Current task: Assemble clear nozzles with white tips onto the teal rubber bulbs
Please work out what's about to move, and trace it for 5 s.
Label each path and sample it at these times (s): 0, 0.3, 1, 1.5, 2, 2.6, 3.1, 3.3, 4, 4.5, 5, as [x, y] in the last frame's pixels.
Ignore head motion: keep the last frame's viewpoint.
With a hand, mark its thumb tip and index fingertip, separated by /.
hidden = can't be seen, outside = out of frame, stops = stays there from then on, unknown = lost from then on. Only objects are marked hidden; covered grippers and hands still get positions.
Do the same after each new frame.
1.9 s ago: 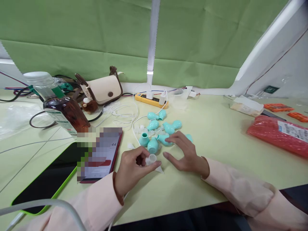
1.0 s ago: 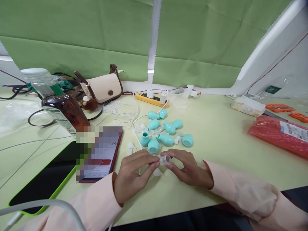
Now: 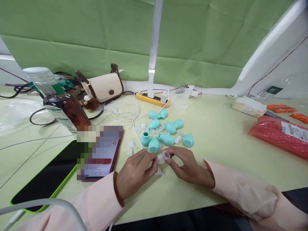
clear plastic nozzle: [160, 158] [160, 159] [158, 160] hidden hidden hidden hidden [147, 151] [156, 162] stops
clear plastic nozzle: [167, 155] [166, 156] [163, 155] [171, 206] [163, 156] hidden hidden hidden [173, 140] stops
left hand: [156, 161]/[158, 164] [159, 163]/[163, 162] [157, 160]/[156, 165] [153, 160]/[153, 164] [148, 155]/[151, 156] [144, 153]/[147, 150] [148, 151]/[148, 147] [148, 155]/[151, 149] [158, 165]/[160, 159] stops
right hand: [166, 160]/[163, 157] [165, 162]/[162, 158] [163, 158]/[160, 158] [171, 214]/[164, 204] [160, 159]/[161, 157] [164, 144]/[163, 141] [153, 155]/[151, 153] [155, 155]/[153, 155] [164, 163]/[160, 160] [165, 163]/[161, 161] [166, 162]/[161, 162]

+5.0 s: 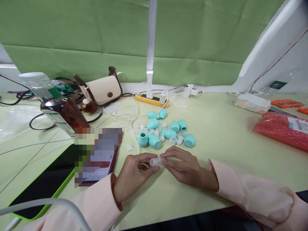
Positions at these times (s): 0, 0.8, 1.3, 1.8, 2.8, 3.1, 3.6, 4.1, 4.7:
teal rubber bulb: [154, 141] [154, 141] [154, 141] [154, 141] [153, 140] [176, 149] [174, 164] [168, 181] [166, 177]
clear plastic nozzle: [155, 162] [157, 169] [159, 164] [162, 169] [150, 152] [151, 158] [157, 164] [154, 177] [155, 172]
left hand: [158, 166]/[160, 159] [160, 170]/[163, 163] [158, 169]/[160, 162] [162, 176]/[162, 169] [152, 155]/[152, 147] [156, 161]/[151, 150] [155, 166]/[156, 176] [149, 170]/[155, 172] [153, 173]/[150, 184]
right hand: [166, 164]/[160, 164] [164, 169]/[157, 167] [162, 161]/[158, 165] [165, 164]/[162, 169] [159, 147]/[152, 138] [181, 155]/[173, 143] [177, 176]/[169, 161] [163, 183]/[157, 175] [160, 202]/[156, 176]

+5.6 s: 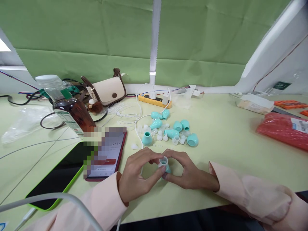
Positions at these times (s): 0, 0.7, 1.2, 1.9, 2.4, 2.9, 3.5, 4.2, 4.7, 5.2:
teal rubber bulb: [166, 170] [164, 162] [165, 162] [175, 166] [178, 164] [181, 158] [183, 160] [182, 158] [181, 161] [180, 158]
clear plastic nozzle: [163, 162] [169, 155] [168, 153] [160, 161] [163, 157] [164, 153] [165, 157] [165, 160] [165, 162] [165, 158]
white cone tip: hidden hidden hidden [151, 148] [153, 153] [155, 152] [156, 155] [156, 158] [157, 160] [155, 156]
left hand: [164, 167]/[166, 161] [144, 146]/[146, 143] [140, 157]/[139, 161] [153, 151]/[152, 149] [156, 160]/[154, 152] [155, 153]/[155, 148] [156, 155]/[157, 151] [159, 164]/[161, 160] [159, 167]/[159, 164] [158, 160]/[157, 157]
right hand: [164, 175]/[161, 163] [171, 168]/[161, 151] [171, 159]/[167, 146] [168, 170]/[166, 164] [171, 167]/[169, 161] [174, 160]/[170, 151] [173, 165]/[170, 154] [171, 166]/[171, 158] [171, 170]/[171, 158] [168, 168]/[167, 160]

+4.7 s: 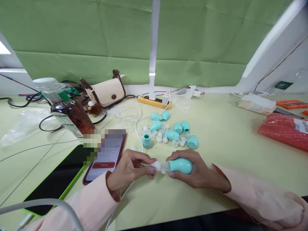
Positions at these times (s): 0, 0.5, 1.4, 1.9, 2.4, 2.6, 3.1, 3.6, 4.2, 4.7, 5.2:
teal rubber bulb: [181, 166] [179, 162] [196, 117] stops
clear plastic nozzle: [165, 167] [164, 163] [201, 112] stops
clear plastic nozzle: [176, 142] [176, 142] [176, 142] [176, 142] [170, 149] [161, 164] [144, 148] [147, 152] [152, 159] [156, 164] [156, 166]
white cone tip: [155, 166] [154, 162] [204, 105] stops
left hand: [158, 171]/[158, 168] [157, 164]/[157, 160] [151, 154]/[154, 154] [151, 155]/[154, 155] [155, 159]/[157, 154] [163, 169]/[164, 158] [149, 150]/[146, 145] [151, 155]/[149, 147] [157, 163]/[155, 156] [162, 168]/[162, 163] [161, 170]/[163, 165]
right hand: [171, 173]/[170, 162] [168, 172]/[167, 163] [198, 114]/[201, 112] [190, 122]/[197, 112] [173, 153]/[170, 147] [167, 167]/[164, 159] [159, 166]/[154, 156] [144, 170]/[142, 166] [164, 157]/[162, 155] [164, 166]/[160, 164] [165, 166]/[160, 166]

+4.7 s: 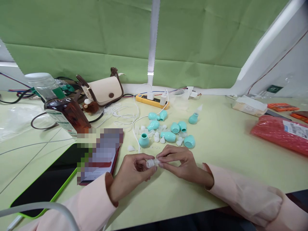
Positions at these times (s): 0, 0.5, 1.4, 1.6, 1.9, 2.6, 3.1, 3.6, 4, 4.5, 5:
clear plastic nozzle: [153, 163] [153, 165] [152, 166] [151, 165] [151, 165] [152, 166] [152, 164] [156, 168] [155, 167] stops
left hand: [159, 168]/[158, 162] [158, 169]/[160, 164] [157, 169]/[158, 167] [156, 168]/[157, 166] [157, 168]/[159, 165] [157, 169]/[158, 166] [157, 168]/[157, 162] [161, 168]/[163, 169] [161, 167]/[161, 166] [162, 169]/[162, 167] [160, 171]/[158, 164]
right hand: [161, 165]/[157, 164] [162, 165]/[157, 165] [162, 169]/[157, 168] [161, 169]/[157, 167] [161, 169]/[157, 168] [161, 168]/[157, 167] [162, 166]/[156, 159] [160, 174]/[155, 161] [161, 172]/[158, 162] [159, 173]/[155, 165] [170, 141]/[169, 130]

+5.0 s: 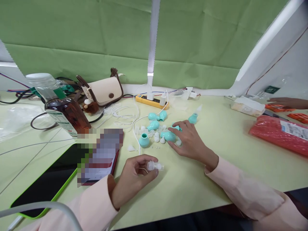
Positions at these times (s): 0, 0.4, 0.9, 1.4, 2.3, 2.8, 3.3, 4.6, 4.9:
teal rubber bulb: [168, 136] [168, 136] [174, 137] [172, 149] [164, 163] [163, 163] stops
clear plastic nozzle: [155, 166] [155, 165] [155, 165] [155, 164] [148, 168] [147, 169] hidden [149, 168] [145, 157]
left hand: [160, 170]/[159, 163] [160, 169]/[158, 161] [159, 169]/[159, 161] [159, 166]/[160, 170] [142, 161]/[146, 165] [136, 168]/[144, 160] unknown
right hand: [170, 141]/[169, 130] [168, 143]/[165, 130] [172, 144]/[170, 132] [175, 157]/[169, 144] [166, 180]/[158, 154] [165, 181]/[156, 156] [164, 183]/[155, 158] [167, 178]/[157, 157] [167, 164]/[157, 158]

